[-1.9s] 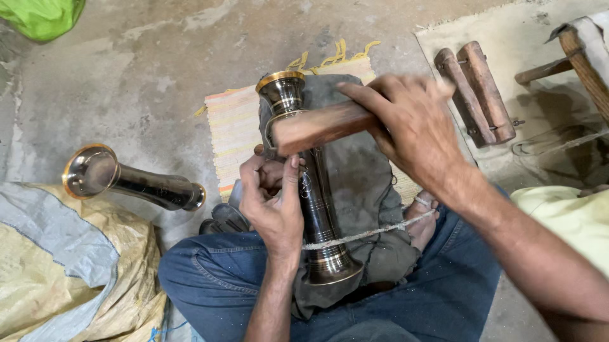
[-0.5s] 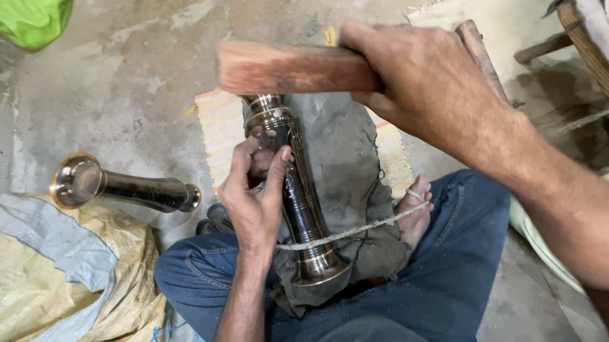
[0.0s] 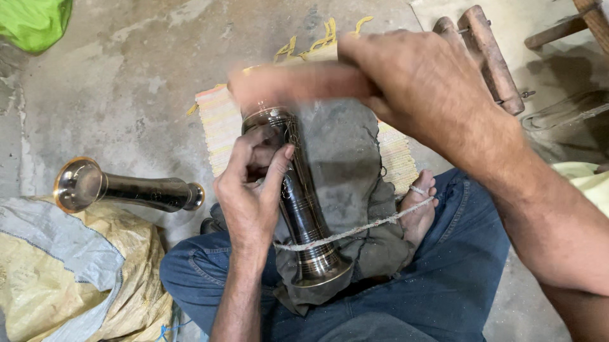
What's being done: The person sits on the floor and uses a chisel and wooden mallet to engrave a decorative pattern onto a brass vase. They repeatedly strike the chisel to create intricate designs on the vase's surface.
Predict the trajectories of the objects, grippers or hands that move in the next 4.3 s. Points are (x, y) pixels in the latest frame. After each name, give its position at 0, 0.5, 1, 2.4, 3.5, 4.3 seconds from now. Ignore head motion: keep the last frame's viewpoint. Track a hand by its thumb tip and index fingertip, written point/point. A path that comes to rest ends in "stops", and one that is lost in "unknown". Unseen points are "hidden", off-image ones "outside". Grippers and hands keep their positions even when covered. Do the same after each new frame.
wooden mallet: (324, 83) (375, 114) (395, 151) (292, 119) (335, 105) (371, 139)
small metal chisel: (269, 147) (309, 130) (323, 157) (257, 184) (276, 155) (317, 144)
left hand: (287, 153)/(268, 135) (311, 151)/(302, 122) (318, 175)/(322, 147) (268, 174)/(252, 176) (294, 161)/(274, 142) (316, 163)/(312, 138)
right hand: (364, 89)/(361, 61) (382, 137)/(392, 123) (384, 166)/(401, 156) (301, 101)/(269, 88) (355, 102)/(347, 82) (373, 163)/(384, 148)

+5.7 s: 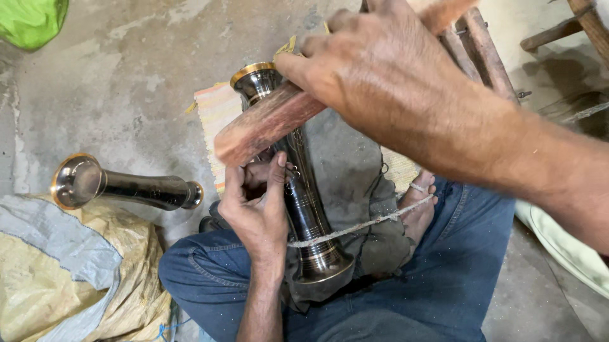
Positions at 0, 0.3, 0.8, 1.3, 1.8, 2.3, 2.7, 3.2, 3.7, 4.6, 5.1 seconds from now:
wooden mallet: (319, 93) (295, 85) (334, 95) (343, 87) (359, 110) (399, 109) (412, 142) (372, 118) (312, 80) (351, 104) (399, 122)
small metal chisel: (266, 165) (264, 155) (273, 160) (290, 138) (299, 145) (326, 138) (339, 155) (293, 142) (278, 155) (293, 152) (327, 146)
left hand: (279, 158)/(267, 160) (281, 159)/(261, 151) (289, 158)/(271, 159) (305, 154)/(288, 139) (308, 155)/(294, 136) (328, 159)/(321, 133) (336, 173)/(335, 154) (304, 159)/(291, 132) (290, 159)/(270, 146) (302, 163)/(286, 143) (329, 166)/(322, 140)
right hand: (323, 78)/(297, 61) (325, 78)/(302, 58) (344, 76)/(319, 59) (373, 99)/(373, 74) (386, 114)/(378, 93) (381, 150)/(388, 128) (394, 179)/(404, 156) (378, 131)/(384, 114) (346, 93)/(336, 61) (369, 107)/(366, 86) (383, 160)/(387, 134)

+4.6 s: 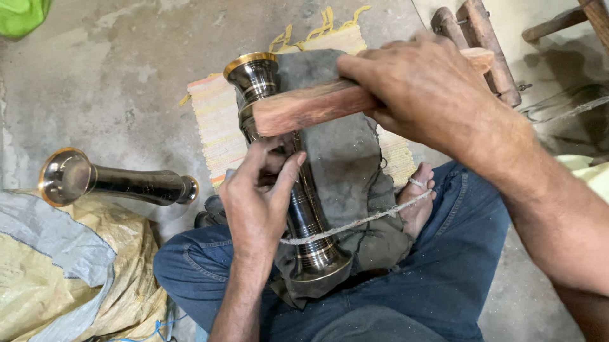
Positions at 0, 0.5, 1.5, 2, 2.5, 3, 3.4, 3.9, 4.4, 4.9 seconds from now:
wooden mallet: (347, 99) (397, 116) (385, 132) (334, 103) (296, 100) (377, 127) (396, 162) (428, 153) (397, 140) (300, 81)
small metal chisel: (288, 148) (324, 142) (285, 142) (278, 158) (260, 168) (308, 152) (326, 165) (335, 174) (274, 155) (265, 161)
left hand: (298, 159)/(281, 139) (326, 163)/(318, 136) (296, 162)/(284, 136) (287, 166)/(272, 149) (279, 171)/(259, 158) (315, 168)/(308, 139) (324, 185)/(329, 157) (323, 195)/(333, 171) (280, 176)/(273, 142) (274, 171)/(262, 149)
right hand: (366, 102)/(363, 79) (380, 155)/(385, 129) (396, 149)/(397, 125) (350, 101)/(345, 78) (319, 96)/(319, 80) (395, 141)/(396, 124) (392, 169)/(404, 155) (404, 169)/(417, 155) (392, 158)/(399, 137) (328, 99)/(325, 72)

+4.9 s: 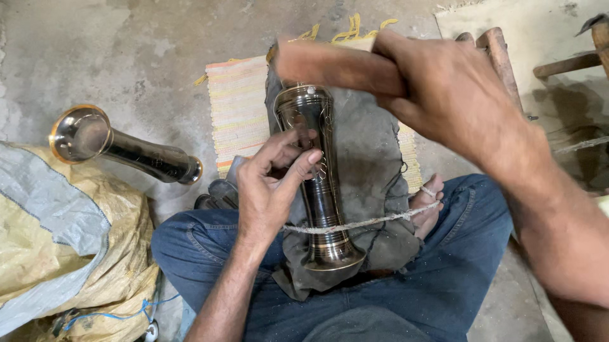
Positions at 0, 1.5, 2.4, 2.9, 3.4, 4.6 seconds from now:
wooden mallet: (362, 71) (460, 140) (367, 107) (269, 74) (330, 78) (411, 127)
small metal chisel: (305, 144) (354, 166) (301, 152) (266, 158) (284, 185) (345, 127)
left hand: (315, 156)/(303, 133) (337, 188)/(347, 160) (306, 164)/(301, 146) (277, 160)/(272, 151) (280, 181)/(261, 175) (352, 147)/(341, 120)
right hand: (384, 94)/(389, 67) (422, 158)/(437, 154) (389, 104)/(392, 90) (295, 67)/(280, 51) (318, 126)/(300, 95) (421, 156)/(428, 110)

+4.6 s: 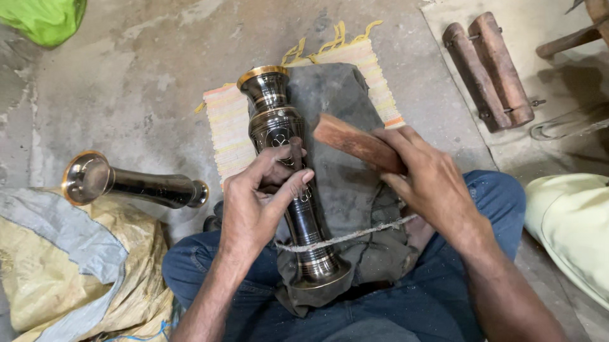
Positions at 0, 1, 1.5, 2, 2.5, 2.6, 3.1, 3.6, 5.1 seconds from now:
wooden mallet: (366, 147) (415, 166) (418, 176) (361, 139) (303, 118) (271, 114) (254, 131) (391, 166) (387, 168)
small metal chisel: (297, 157) (326, 180) (300, 167) (297, 170) (250, 173) (243, 174) (247, 179) (310, 180) (295, 193)
left hand: (305, 176)/(293, 150) (317, 205)/(323, 179) (297, 192)/(297, 161) (294, 196)/(294, 164) (263, 181)/(250, 166) (257, 183)/(242, 167) (261, 190)/(242, 170) (298, 205)/(307, 174) (283, 212)/(294, 183)
right hand: (382, 174)/(379, 129) (394, 199)/(407, 186) (391, 195)/(410, 174) (369, 164)/(376, 148) (317, 118)/(302, 97) (298, 118)/(285, 99) (289, 132)/(274, 109) (388, 169)/(401, 160) (385, 166)/(390, 159)

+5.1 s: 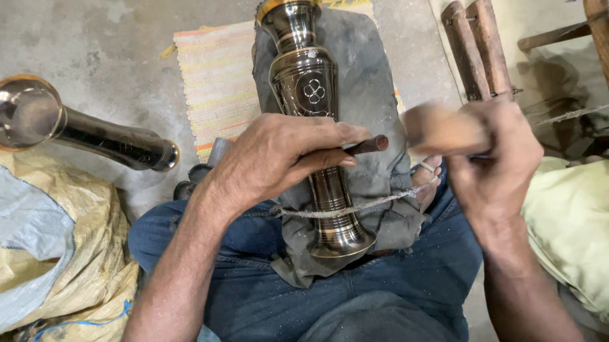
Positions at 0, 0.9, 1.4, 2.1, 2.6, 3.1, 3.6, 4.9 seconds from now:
wooden mallet: (452, 131) (329, 55) (292, 55) (454, 149) (443, 201) (358, 253) (426, 144) (451, 138)
small metal chisel: (364, 146) (283, 134) (286, 135) (354, 160) (351, 182) (248, 134) (371, 116) (385, 136)
left hand: (346, 168)/(362, 135) (295, 137)/(283, 125) (297, 142)/(283, 122) (334, 173)/(358, 145) (314, 179)/(350, 159) (260, 140)/(249, 119) (368, 144)/(362, 114) (371, 159)/(376, 135)
right hand: (446, 129)/(462, 120) (361, 48)/(355, 16) (336, 50)/(309, 5) (442, 121)/(470, 114) (432, 137)/(453, 130) (378, 259)/(376, 231) (425, 183)/(439, 151) (433, 152)/(452, 151)

